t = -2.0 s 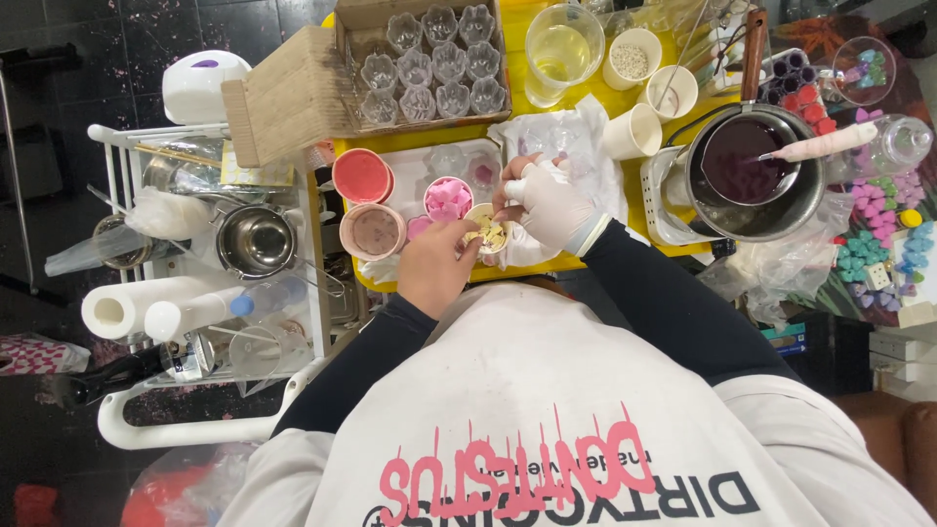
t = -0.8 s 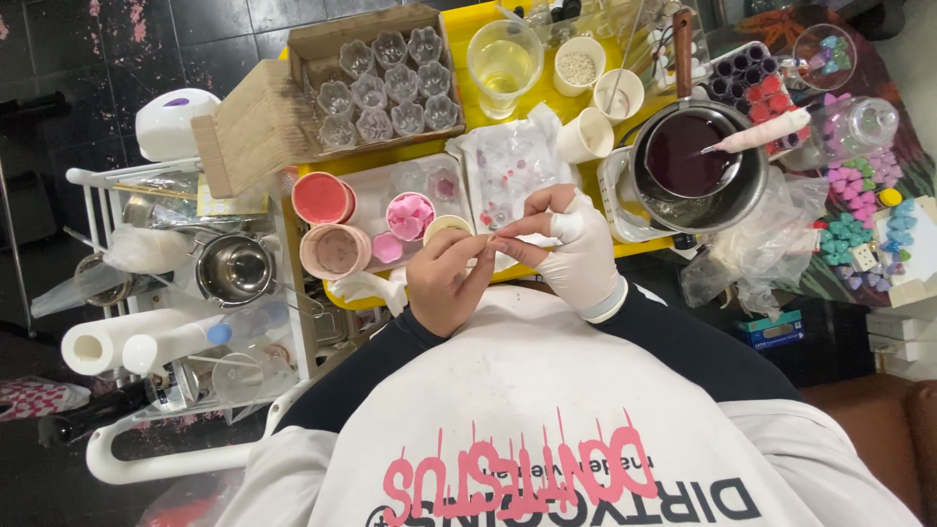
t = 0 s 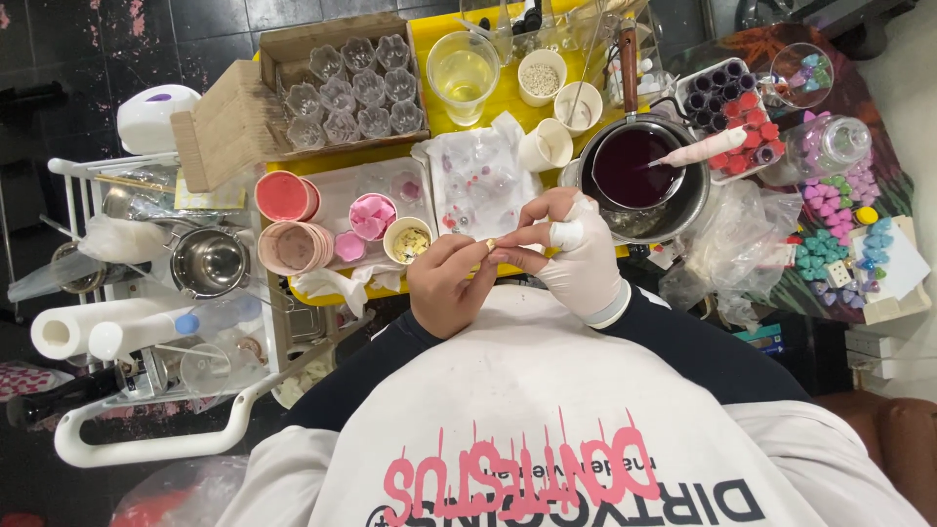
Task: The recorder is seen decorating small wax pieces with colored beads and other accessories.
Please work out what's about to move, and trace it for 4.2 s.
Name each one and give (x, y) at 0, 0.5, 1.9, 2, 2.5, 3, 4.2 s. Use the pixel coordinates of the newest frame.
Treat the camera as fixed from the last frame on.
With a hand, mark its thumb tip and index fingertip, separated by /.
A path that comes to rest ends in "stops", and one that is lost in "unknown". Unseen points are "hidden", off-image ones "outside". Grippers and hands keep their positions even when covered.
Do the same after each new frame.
small bunch of shiny beads and charms: hidden hidden (477, 248) (475, 247) (476, 262) stops
small pale yellow piece: (489, 244) hidden (477, 255) (475, 253) (475, 267) hidden hidden
left hand: (492, 257)/(488, 244) (500, 277)/(501, 265) (467, 203)/(501, 202) (464, 198)/(502, 198) (451, 207)/(500, 241) (439, 210)/(502, 243) (434, 209)/(502, 247)
right hand: (496, 261)/(506, 241) (507, 267)/(512, 253) (498, 269)/(491, 261) (497, 270)/(496, 261) (495, 256)/(502, 240) (497, 250)/(477, 233) (516, 260)/(513, 250)

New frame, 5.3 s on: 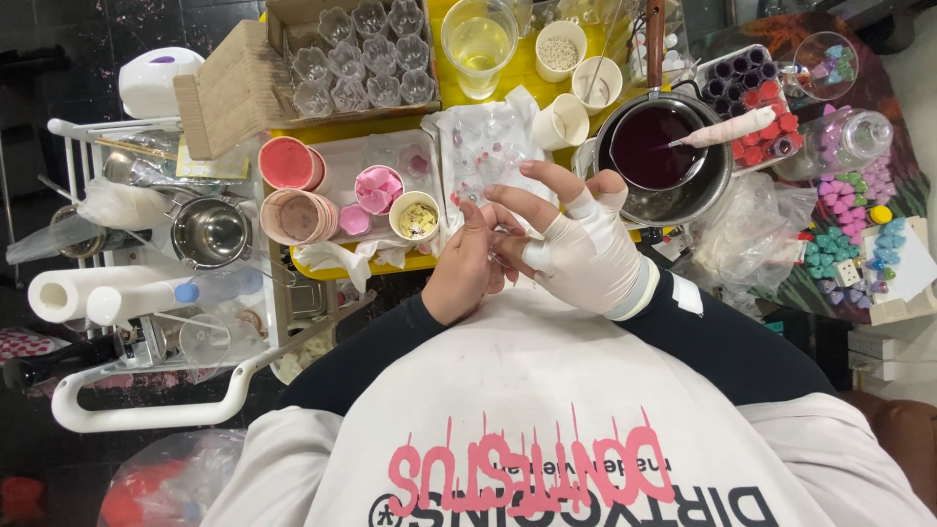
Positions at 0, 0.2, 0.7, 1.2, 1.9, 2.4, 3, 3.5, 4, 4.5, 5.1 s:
small bunch of shiny beads and charms: (493, 255) (493, 255) (491, 257) (490, 255) (490, 255) (486, 244) (484, 226) (484, 225) (489, 227) (477, 241) (425, 254)
left hand: (461, 201)/(516, 234) (459, 201)/(515, 234) (460, 203)/(513, 235) (459, 203)/(512, 236) (460, 202)/(513, 235) (453, 191)/(506, 226) (459, 205)/(500, 223) (457, 205)/(497, 222) (467, 209)/(503, 223) (446, 196)/(493, 211) (400, 212)/(435, 234)
right hand: (509, 251)/(498, 241) (510, 251)/(501, 243) (508, 246)/(500, 231) (502, 247)/(496, 231) (507, 250)/(500, 239) (518, 240)/(515, 230) (498, 241)/(500, 219) (495, 239)/(501, 223) (498, 252)/(506, 241) (490, 268)/(494, 253) (511, 214)/(518, 208)

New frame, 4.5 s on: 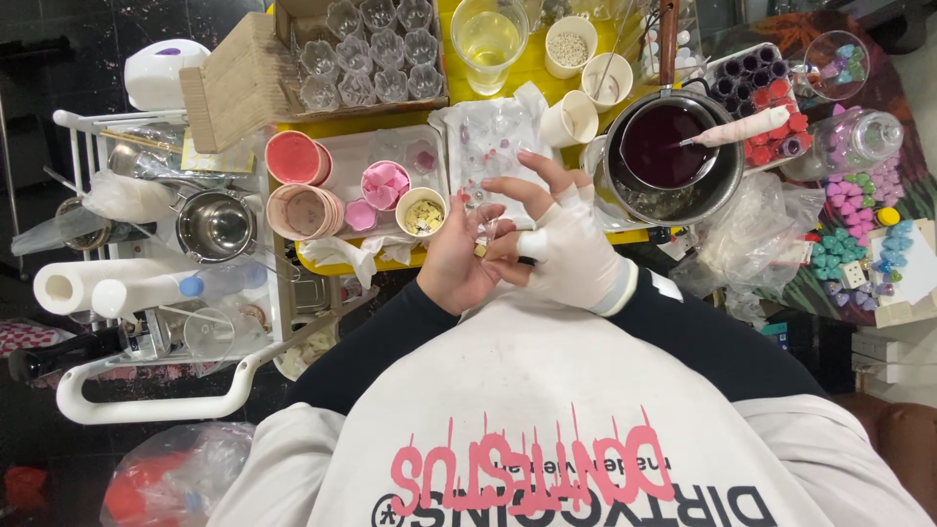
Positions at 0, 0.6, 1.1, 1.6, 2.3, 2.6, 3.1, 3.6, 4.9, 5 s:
small bunch of shiny beads and charms: (483, 240) (431, 253) (411, 267) (414, 265) (488, 259) (499, 258) (483, 260) (475, 263) stops
left hand: (454, 194)/(500, 211) (407, 211)/(442, 232) (388, 229)/(420, 251) (393, 228)/(424, 248) (494, 224)/(512, 245) (496, 223)/(518, 243) (482, 227)/(527, 224) (476, 229)/(519, 224) (479, 219)/(528, 212) (480, 221)/(531, 217)
right hand: (497, 269)/(502, 253) (519, 214)/(526, 207) (495, 220)/(488, 212) (490, 222)/(487, 213) (511, 244)/(515, 235) (516, 246)/(522, 231) (533, 233)/(527, 232) (519, 232)/(526, 223) (545, 226)/(528, 221) (540, 226)/(529, 219)

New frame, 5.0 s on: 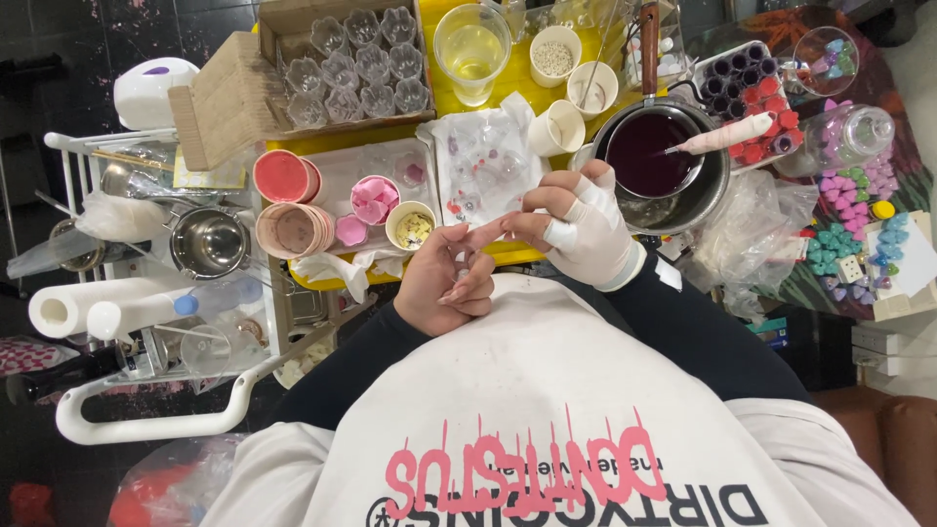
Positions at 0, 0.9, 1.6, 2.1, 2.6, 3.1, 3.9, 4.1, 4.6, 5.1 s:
small bunch of shiny beads and charms: (461, 263) (467, 266) (469, 264) (467, 260) (474, 252) stops
left hand: (464, 226)/(515, 221) (470, 230)/(514, 219) (473, 229)/(515, 210) (470, 221)/(517, 208) (466, 205)/(517, 198) (462, 203)/(506, 195) (463, 202)/(510, 193) (466, 203)/(511, 193) (465, 207)/(510, 188) (470, 216)/(516, 201)
right hand: (523, 230)/(511, 224) (507, 233)/(510, 222) (504, 226)/(512, 207) (520, 233)/(523, 221) (503, 262)/(500, 248) (488, 258)/(487, 247) (485, 254)/(486, 247) (484, 255)/(487, 246) (479, 259)/(484, 250) (480, 265)/(487, 255)

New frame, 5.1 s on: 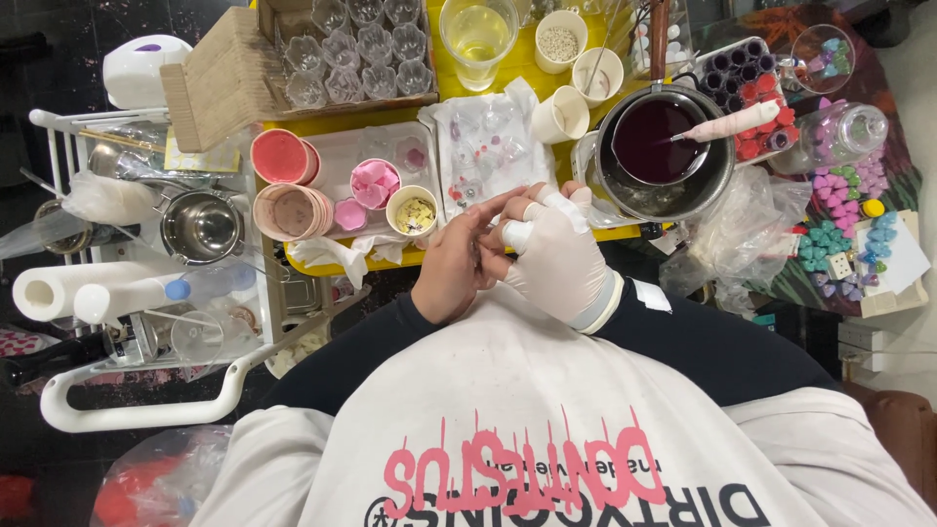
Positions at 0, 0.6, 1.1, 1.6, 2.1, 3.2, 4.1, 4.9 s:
small bunch of shiny beads and charms: (479, 244) (482, 243) hidden hidden hidden hidden (368, 294) hidden
left hand: (477, 209)/(524, 194) (477, 206)/(523, 207) (490, 204)/(532, 214) (517, 212)/(529, 191) (487, 189)/(488, 179) (444, 257)/(442, 236) (349, 247)/(377, 270) (397, 241)/(403, 239)
right hand: (487, 258)/(495, 248) (490, 280)/(497, 225) (523, 265)/(525, 220) (552, 265)/(561, 236) (537, 241)/(543, 214) (467, 230)/(457, 208) (427, 236)/(420, 221) (422, 222)/(426, 210)

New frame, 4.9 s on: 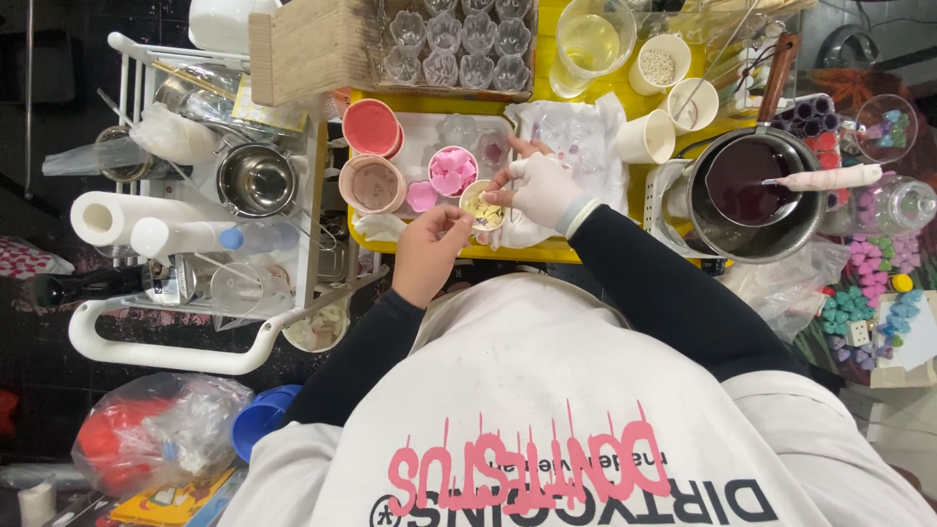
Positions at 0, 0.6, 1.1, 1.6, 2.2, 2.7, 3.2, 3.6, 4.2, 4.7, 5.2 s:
small bunch of shiny beads and charms: hidden hidden hidden (496, 235) (532, 228) (541, 237) (555, 249) (553, 250) (550, 247) stops
left hand: (470, 221)/(474, 221) (483, 202)/(496, 207) (478, 202)/(489, 210) (489, 188)/(519, 206) (524, 186)/(557, 196) (528, 185)/(563, 217) (531, 197)/(567, 239) (533, 199)/(572, 241) (537, 201)/(577, 241) (526, 195)/(567, 230) (531, 196)/(567, 234)
right hand: (491, 207)/(496, 196) (500, 211)/(505, 198) (527, 196)/(520, 195) (555, 220)/(549, 212) (549, 276)/(552, 272) (591, 239)/(606, 236) (577, 259)/(584, 254) (575, 253)/(580, 250) (572, 268)/(569, 249) (571, 253)/(582, 245) (566, 255)/(573, 248)

